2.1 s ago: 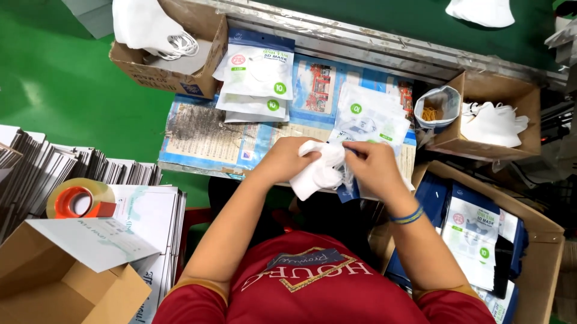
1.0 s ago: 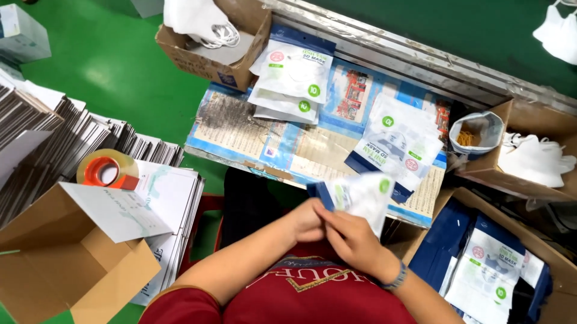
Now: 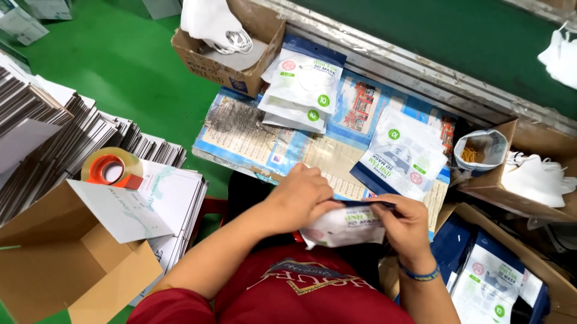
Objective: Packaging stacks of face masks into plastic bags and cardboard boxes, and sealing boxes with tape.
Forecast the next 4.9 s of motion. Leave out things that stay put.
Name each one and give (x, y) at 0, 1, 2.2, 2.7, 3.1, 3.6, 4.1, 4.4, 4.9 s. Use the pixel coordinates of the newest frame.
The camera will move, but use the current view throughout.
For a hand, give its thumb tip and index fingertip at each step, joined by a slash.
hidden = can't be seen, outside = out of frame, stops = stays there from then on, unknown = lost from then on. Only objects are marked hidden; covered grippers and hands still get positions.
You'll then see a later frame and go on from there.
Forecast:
white and navy mask pouch: (347, 223) (326, 130) (306, 159) (51, 276) (111, 219) (149, 211) (140, 199) (161, 188) (106, 215)
pile of filled mask pouches: (304, 83) (336, 71) (299, 115) (6, 208) (120, 207) hidden hidden hidden hidden
open brown carton with white flap: (68, 252) (68, 252) (68, 252) (68, 252) (68, 252) (72, 250) (35, 266) (47, 263) outside
left hand: (337, 207)/(326, 201) (306, 137)/(266, 66) (295, 176)/(289, 144) outside (94, 219)/(111, 171) (145, 218)/(125, 204) (151, 216)/(132, 179) (135, 178)/(101, 157) (22, 234)/(32, 234)
right hand: (372, 208)/(367, 202) (333, 133)/(339, 113) (315, 157)/(316, 135) (178, 218)/(165, 210) (222, 216)/(215, 209) (234, 216)/(226, 211) (227, 235)/(219, 227) (299, 183)/(292, 175) (318, 210)/(304, 198)

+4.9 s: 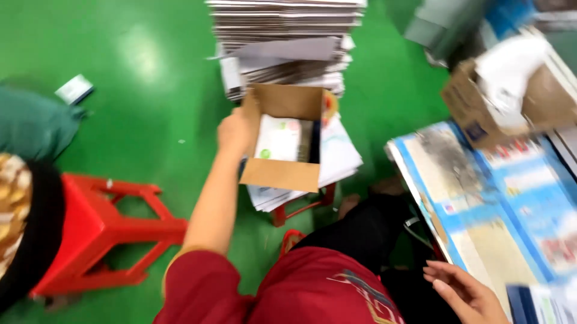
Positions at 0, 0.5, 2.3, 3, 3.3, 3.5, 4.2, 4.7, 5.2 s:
open brown carton with white flap: (284, 135) hidden hidden hidden hidden hidden hidden hidden (265, 147)
stack of white face masks: hidden outside outside outside outside outside outside outside (473, 259)
left hand: (245, 110)/(244, 113) (306, 137)/(304, 137) unknown
right hand: (439, 284)/(432, 264) (458, 320)/(461, 303) outside outside outside outside outside outside (466, 273)/(489, 257)

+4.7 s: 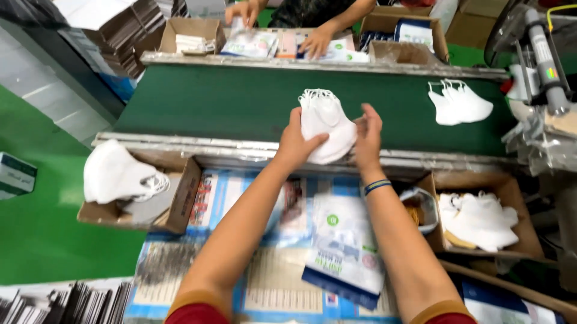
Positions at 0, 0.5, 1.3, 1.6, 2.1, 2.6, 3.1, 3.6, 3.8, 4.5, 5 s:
stack of white face masks: (326, 128) (258, 298) outside outside outside outside outside outside hidden hidden hidden
white and navy mask pouch: (347, 257) (347, 257) (347, 257) (349, 258) (347, 260) (346, 268) (345, 287) (327, 305) outside outside outside
left hand: (326, 141)/(304, 114) (255, 291)/(252, 262) outside/(270, 316) outside outside outside/(279, 304) outside/(291, 312) outside/(300, 309) outside outside (255, 319)/(243, 309)
right hand: (359, 125)/(356, 112) (275, 299)/(269, 269) outside/(271, 322) (341, 313)/(338, 297) (342, 303)/(339, 290) (343, 296)/(330, 290) outside/(314, 306) outside outside outside (309, 309)/(304, 299)

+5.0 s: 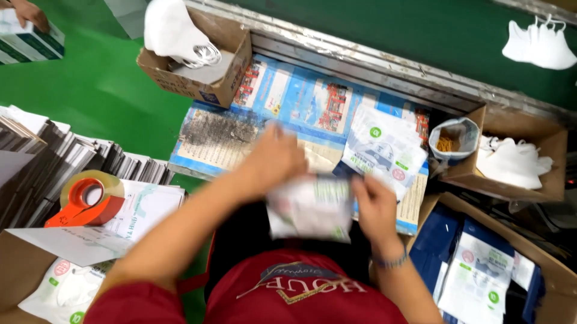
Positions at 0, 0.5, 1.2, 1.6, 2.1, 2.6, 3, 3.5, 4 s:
white and navy mask pouch: (310, 207) (295, 117) (276, 109) stops
white and navy mask pouch: (380, 157) (393, 165) (384, 160) (388, 158) (374, 148) stops
left hand: (309, 173)/(297, 165) (307, 144)/(311, 121) (351, 183)/(344, 149) (336, 194)/(336, 171) (331, 192)/(332, 180) (317, 176)/(317, 168) (315, 180)/(316, 170) (315, 181)/(316, 172) (324, 181)/(327, 170)
right hand: (355, 181)/(351, 173) (412, 191)/(436, 180) (408, 177)/(429, 168) (406, 179)/(427, 168) (404, 180)/(424, 168) (386, 163)/(406, 152) (392, 160)/(406, 150) (395, 150)/(411, 141) (476, 71)/(501, 49)

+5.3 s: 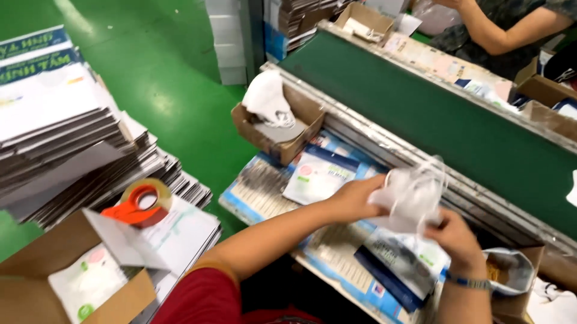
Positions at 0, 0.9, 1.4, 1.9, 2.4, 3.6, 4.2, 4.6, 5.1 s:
stack of white face masks: (410, 198) (343, 285) (308, 269) outside outside hidden hidden hidden hidden
white and navy mask pouch: (401, 263) (401, 263) (405, 262) (404, 278) (409, 276) outside outside (317, 186) (330, 186)
stack of white face masks: hidden hidden (569, 252) (569, 252) (569, 252) (569, 252) (569, 252) (569, 252) (507, 152)
left hand: (388, 216)/(393, 178) (329, 272)/(333, 252) (309, 266)/(308, 261) outside (350, 320)/(358, 315) outside (342, 315)/(331, 306) (345, 196)/(352, 171) (412, 178)/(403, 159)
right hand: (423, 227)/(418, 211) (333, 279)/(335, 262) (402, 292)/(403, 280) (384, 308)/(386, 303) (397, 282)/(388, 272) outside outside/(373, 318) (385, 196)/(409, 178) (486, 179)/(506, 178)

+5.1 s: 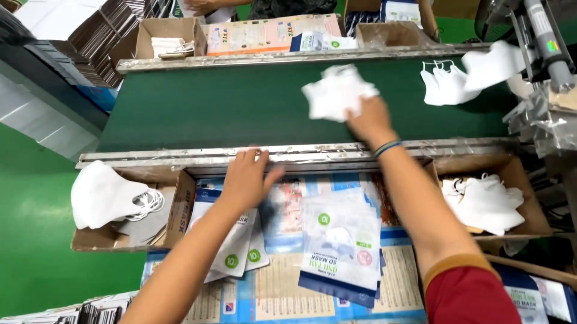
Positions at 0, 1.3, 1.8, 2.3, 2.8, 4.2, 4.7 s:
stack of white face masks: (339, 94) outside outside outside outside outside outside
white and navy mask pouch: (341, 250) (341, 250) (341, 250) (322, 253) (326, 247) (356, 291) (315, 289)
left hand: (282, 170)/(265, 153) (270, 317)/(259, 295) (267, 309)/(260, 287) outside outside/(313, 323) (286, 316)/(294, 295) (288, 311)/(301, 292)
right hand: (348, 113)/(362, 101) (276, 315)/(265, 290) (281, 309)/(279, 292) (321, 300)/(317, 285) (324, 290)/(325, 284) (312, 297)/(307, 282) outside/(281, 306)

